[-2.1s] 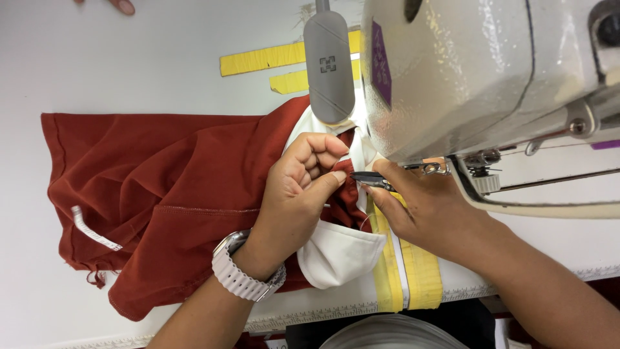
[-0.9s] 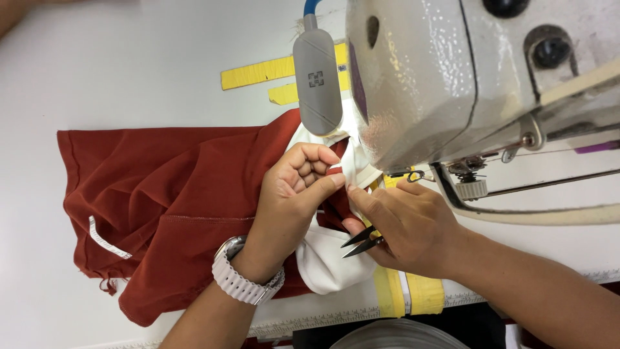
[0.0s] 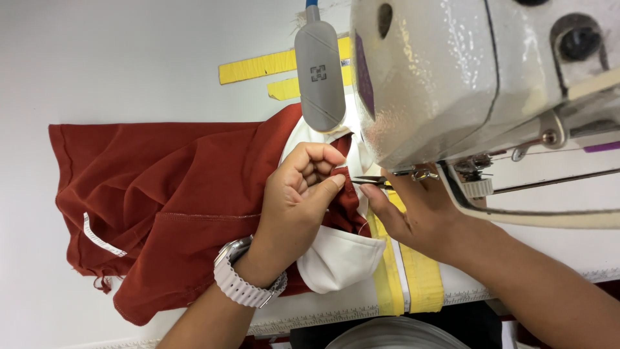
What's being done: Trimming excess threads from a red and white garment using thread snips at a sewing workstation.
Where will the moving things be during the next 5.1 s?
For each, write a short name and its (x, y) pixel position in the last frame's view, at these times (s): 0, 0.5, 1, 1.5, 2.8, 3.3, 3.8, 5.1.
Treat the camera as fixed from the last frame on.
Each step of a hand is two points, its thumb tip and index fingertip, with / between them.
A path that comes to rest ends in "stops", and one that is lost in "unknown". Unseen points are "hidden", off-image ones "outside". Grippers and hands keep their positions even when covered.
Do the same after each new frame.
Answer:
black thread snips: (375, 181) (375, 182) (372, 181) (380, 179) (375, 183) (383, 196) (398, 195) (372, 180)
left hand: (341, 176)/(343, 164) (344, 177)/(344, 166) (342, 176)/(344, 164) (342, 177)/(346, 163) (346, 180)/(349, 164) (342, 178)/(355, 173) (341, 184)/(344, 159) (339, 184)/(348, 155)
right hand: (370, 192)/(374, 170) (368, 190)/(391, 185) (367, 185)/(400, 200) (370, 194)/(384, 167) (372, 193)/(392, 200) (360, 195)/(363, 189) (376, 195)/(392, 213) (367, 191)/(374, 182)

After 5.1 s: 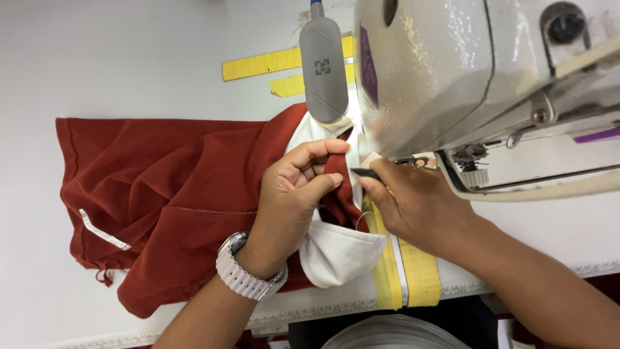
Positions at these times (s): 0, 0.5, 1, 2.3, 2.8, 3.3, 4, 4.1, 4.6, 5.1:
red shirt with white collar: (221, 198) (198, 231) (175, 223) (162, 225) (162, 216) (166, 204) (174, 195) (172, 199) (187, 196) (184, 202)
black thread snips: (370, 174) (363, 166) (340, 195) (321, 225) (343, 190) (357, 163) (362, 158) (364, 160) (366, 163) (364, 165)
left hand: (339, 176)/(347, 148) (312, 199)/(310, 166) (309, 192)/(304, 167) (284, 132)/(288, 126) (310, 150)/(295, 125) (315, 160)/(318, 150) (313, 193)/(301, 190) (330, 170)/(312, 154) (314, 159)/(324, 158) (267, 138)/(251, 112)
right hand: (365, 185)/(372, 176) (344, 175)/(345, 172) (358, 196)/(341, 176) (328, 220)/(302, 187) (321, 187)/(320, 169) (326, 151)/(325, 157) (335, 157)/(335, 169) (335, 157)/(330, 164) (337, 157)/(334, 175) (342, 156)/(331, 168)

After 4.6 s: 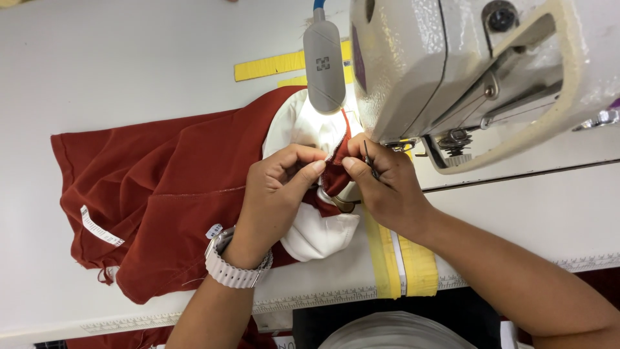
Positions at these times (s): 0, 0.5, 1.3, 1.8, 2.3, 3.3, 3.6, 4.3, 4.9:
red shirt with white collar: (203, 189) (200, 196) (191, 199) (189, 196) (188, 194) (184, 197) (183, 198) (176, 200) (178, 200)
black thread snips: (370, 162) (368, 164) (364, 172) (362, 189) (365, 197) (374, 184) (363, 189) (352, 178) (353, 171)
left hand: (321, 158)/(330, 157) (278, 138)/(264, 114) (326, 173)/(307, 135) (324, 171)/(303, 138) (320, 170)/(296, 143) (320, 165)/(300, 149) (322, 173)/(304, 171) (306, 156)/(286, 140) (315, 169)/(296, 156)
right hand: (343, 156)/(340, 173) (347, 156)/(337, 167) (341, 163)/(335, 173) (330, 176)/(338, 176) (335, 176)/(332, 178) (344, 163)/(340, 175) (336, 169)/(332, 176) (336, 184)/(341, 169) (344, 172)/(343, 167)

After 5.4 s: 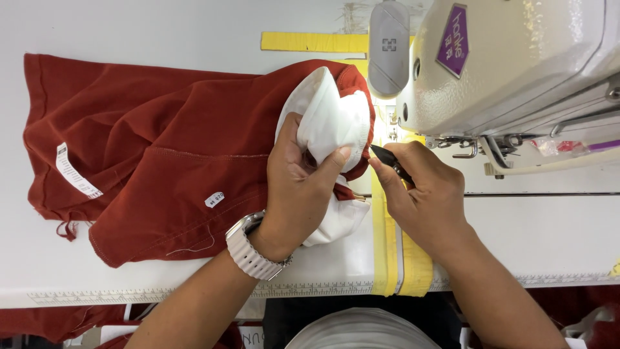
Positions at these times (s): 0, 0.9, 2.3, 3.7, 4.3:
red shirt with white collar: (200, 159) (227, 184) (230, 158) (223, 154) (229, 151)
black thread snips: (390, 161) (407, 162) (397, 166) (380, 160) (385, 158)
left hand: (346, 147)/(327, 132) (377, 191)/(365, 165) (356, 141)/(362, 135) (351, 155)/(362, 128) (358, 153)/(370, 125)
right hand: (374, 157)/(378, 158) (389, 185)/(379, 178) (360, 162)/(369, 142) (372, 166)/(375, 146) (376, 163)/(381, 144)

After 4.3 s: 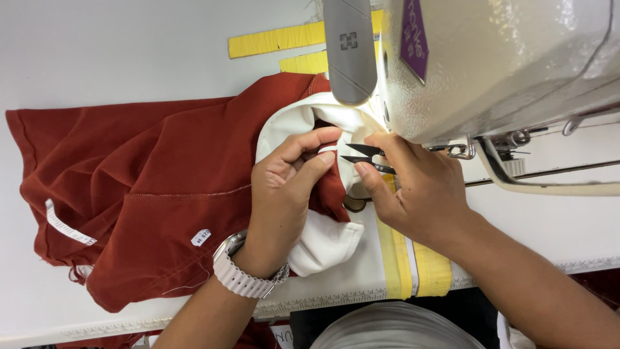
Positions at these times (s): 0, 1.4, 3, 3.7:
red shirt with white collar: (189, 192) (193, 263) outside outside
black thread snips: (373, 160) (368, 191) outside outside
left hand: (335, 167)/(344, 132) (320, 221)/(311, 191) outside unknown
right hand: (363, 168)/(367, 145) (353, 197)/(363, 140) outside unknown

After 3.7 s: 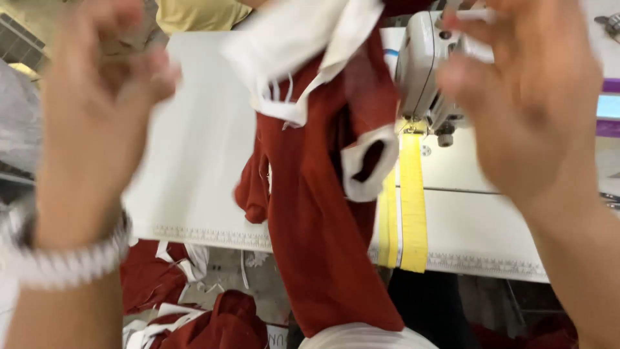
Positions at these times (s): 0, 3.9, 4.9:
red shirt with white collar: hidden outside (290, 137)
left hand: (175, 64)/(154, 21) (2, 152)/(10, 163) (170, 274)/(155, 274)

